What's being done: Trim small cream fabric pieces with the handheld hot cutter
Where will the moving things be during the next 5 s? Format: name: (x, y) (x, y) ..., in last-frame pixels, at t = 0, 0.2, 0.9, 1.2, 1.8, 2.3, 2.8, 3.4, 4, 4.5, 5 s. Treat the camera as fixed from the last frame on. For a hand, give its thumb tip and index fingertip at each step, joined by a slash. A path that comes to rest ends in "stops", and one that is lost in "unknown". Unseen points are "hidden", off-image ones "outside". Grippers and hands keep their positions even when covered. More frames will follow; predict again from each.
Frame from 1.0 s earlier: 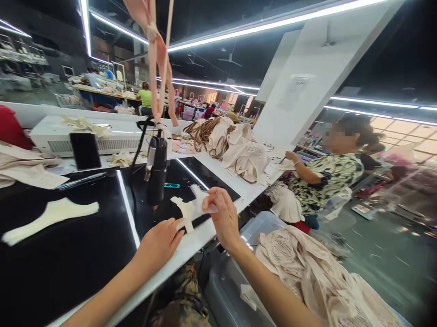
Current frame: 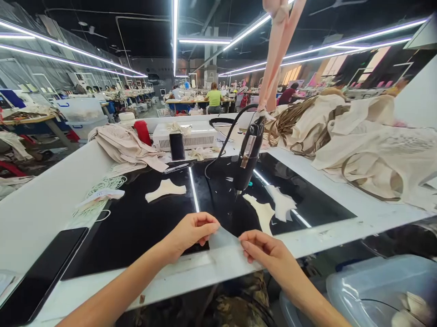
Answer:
sheer white mesh piece: (223, 245) (216, 241) (215, 250) (203, 249) (189, 243) (193, 232) (206, 225) stops
sheer white mesh piece: (281, 203) (281, 203) (281, 203) (281, 203) (281, 203) (281, 203) (281, 203) (281, 203) (282, 198) (302, 209) (219, 232)
left hand: (221, 226)/(218, 230) (215, 224)/(208, 228) (218, 232)/(214, 234) (211, 227)/(207, 230) (203, 227)/(203, 230) (200, 212)/(200, 221) (202, 231)/(205, 229) (203, 229)/(208, 224) (203, 228)/(208, 225) (204, 226)/(208, 226) (216, 236)/(216, 232)
right hand: (241, 241)/(238, 244) (235, 240)/(234, 245) (229, 230)/(222, 235) (215, 240)/(213, 244) (198, 237)/(204, 235) (211, 230)/(212, 236) (224, 228)/(221, 231) (287, 193)/(289, 194) (285, 186)/(286, 189) (302, 198)/(300, 200) (222, 229)/(222, 235)

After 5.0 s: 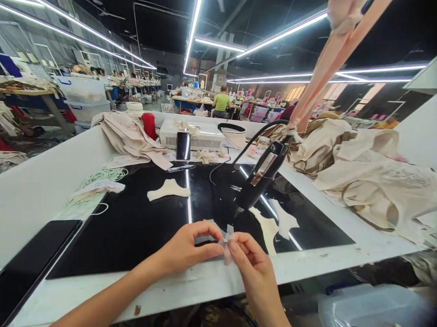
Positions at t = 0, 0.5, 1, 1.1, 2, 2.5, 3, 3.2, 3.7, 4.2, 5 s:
sheer white mesh piece: (227, 243) (227, 245) (222, 235) (222, 235) (215, 232) (216, 230) (226, 227) (223, 229) (224, 243) (222, 250) (217, 251)
left hand: (223, 248)/(222, 243) (222, 253)/(218, 255) (214, 222)/(207, 230) (214, 221)/(205, 230) (209, 218)/(203, 229) (208, 222)/(203, 223) (206, 219)/(201, 221) (204, 219)/(200, 220) (211, 230)/(205, 229) (216, 253)/(219, 256) (221, 245)/(215, 246)
right hand: (231, 241)/(228, 246) (234, 241)/(233, 245) (250, 239)/(248, 246) (250, 239)/(248, 248) (248, 243)/(250, 258) (248, 245)/(248, 251) (251, 251)/(252, 250) (249, 255)/(250, 256) (249, 256)/(251, 246) (219, 257)/(218, 249) (265, 236)/(262, 235)

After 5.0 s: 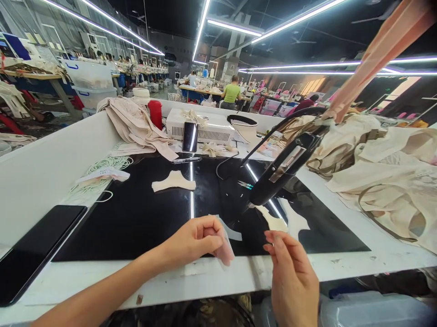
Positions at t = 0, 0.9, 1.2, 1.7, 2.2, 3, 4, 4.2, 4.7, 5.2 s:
black handheld hot cutter: (285, 168) (285, 168) (285, 168) (285, 168) (285, 168) (285, 168) (285, 168) (283, 162) (261, 163) (253, 168)
sheer white mesh piece: (223, 249) (216, 230) (215, 231) (216, 232) (213, 232) (212, 223) (228, 243) stops
left hand: (227, 243)/(221, 244) (211, 223)/(211, 216) (208, 223)/(204, 229) (210, 226)/(206, 234) (209, 226)/(206, 232) (220, 231)/(222, 229) (228, 245)/(220, 240) (228, 247)/(218, 241) (228, 251)/(219, 242) (227, 251)/(219, 244)
right hand: (274, 237)/(270, 235) (229, 229)/(222, 228) (227, 227)/(220, 226) (227, 228)/(222, 227) (227, 228)/(221, 228) (225, 227)/(219, 229) (282, 216)/(295, 202) (283, 200)/(296, 166) (249, 177)/(264, 161) (243, 185)/(255, 169)

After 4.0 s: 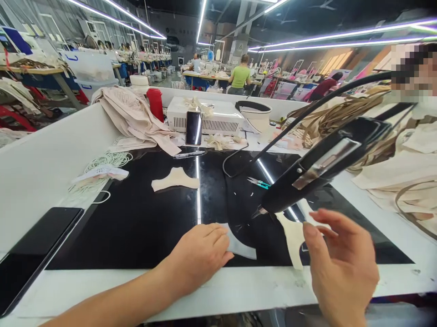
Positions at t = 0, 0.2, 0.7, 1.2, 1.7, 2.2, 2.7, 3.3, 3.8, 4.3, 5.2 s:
black handheld hot cutter: (321, 164) (322, 163) (300, 169) (288, 177) (291, 175) (283, 175) (285, 174) (369, 211) (382, 222) (376, 224) (380, 236)
left hand: (236, 254)/(226, 245) (235, 256)/(225, 246) (236, 258)/(225, 247) (235, 259)/(226, 250) (236, 257)/(227, 247) (235, 258)/(227, 248) (234, 259)/(227, 247) (230, 253)/(230, 249) (247, 258)/(246, 250) (248, 256)/(244, 253) (243, 256)/(247, 258)
right hand: (304, 225)/(323, 208) (312, 211)/(328, 164) (264, 180)/(285, 159) (256, 190)/(273, 168) (259, 187)/(273, 168) (254, 187)/(266, 169) (255, 186)/(268, 166) (313, 216)/(329, 191) (312, 221)/(332, 196) (307, 221)/(323, 205) (314, 233)/(330, 208)

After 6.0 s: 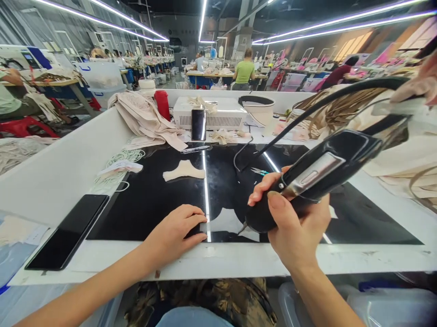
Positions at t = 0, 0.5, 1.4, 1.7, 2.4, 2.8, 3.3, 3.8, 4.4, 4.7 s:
black handheld hot cutter: (314, 178) (258, 171) (254, 174) (253, 174) (250, 176) (252, 176) (252, 184) (268, 175) (279, 172) (274, 169)
left hand: (204, 234)/(208, 222) (204, 234)/(206, 224) (201, 236)/(202, 234) (198, 240)/(204, 235) (195, 243)/(204, 236) (193, 241)/(199, 235) (197, 239)/(203, 234) (201, 229)/(208, 223) (211, 239)/(229, 215) (213, 245)/(229, 213)
right hand: (265, 191)/(284, 176) (224, 182)/(241, 170) (219, 186)/(236, 175) (218, 188)/(235, 175) (216, 191)/(233, 178) (219, 189)/(234, 174) (217, 197)/(233, 180) (234, 184)/(251, 169) (244, 180)/(262, 166) (242, 175)/(260, 163)

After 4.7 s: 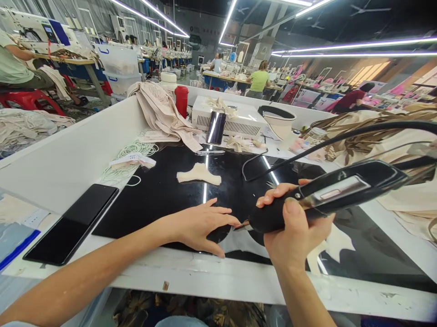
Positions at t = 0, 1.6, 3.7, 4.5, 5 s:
black handheld hot cutter: (326, 195) (315, 209) (288, 197) (320, 197) (317, 200)
left hand: (224, 258)/(244, 227) (229, 260)/(243, 223) (214, 247)/(226, 216) (224, 257)/(241, 228) (227, 259)/(242, 227)
right hand: (283, 195)/(304, 184) (284, 208)/(300, 195) (264, 196)/(280, 192) (280, 196)/(299, 185) (275, 199)/(295, 188)

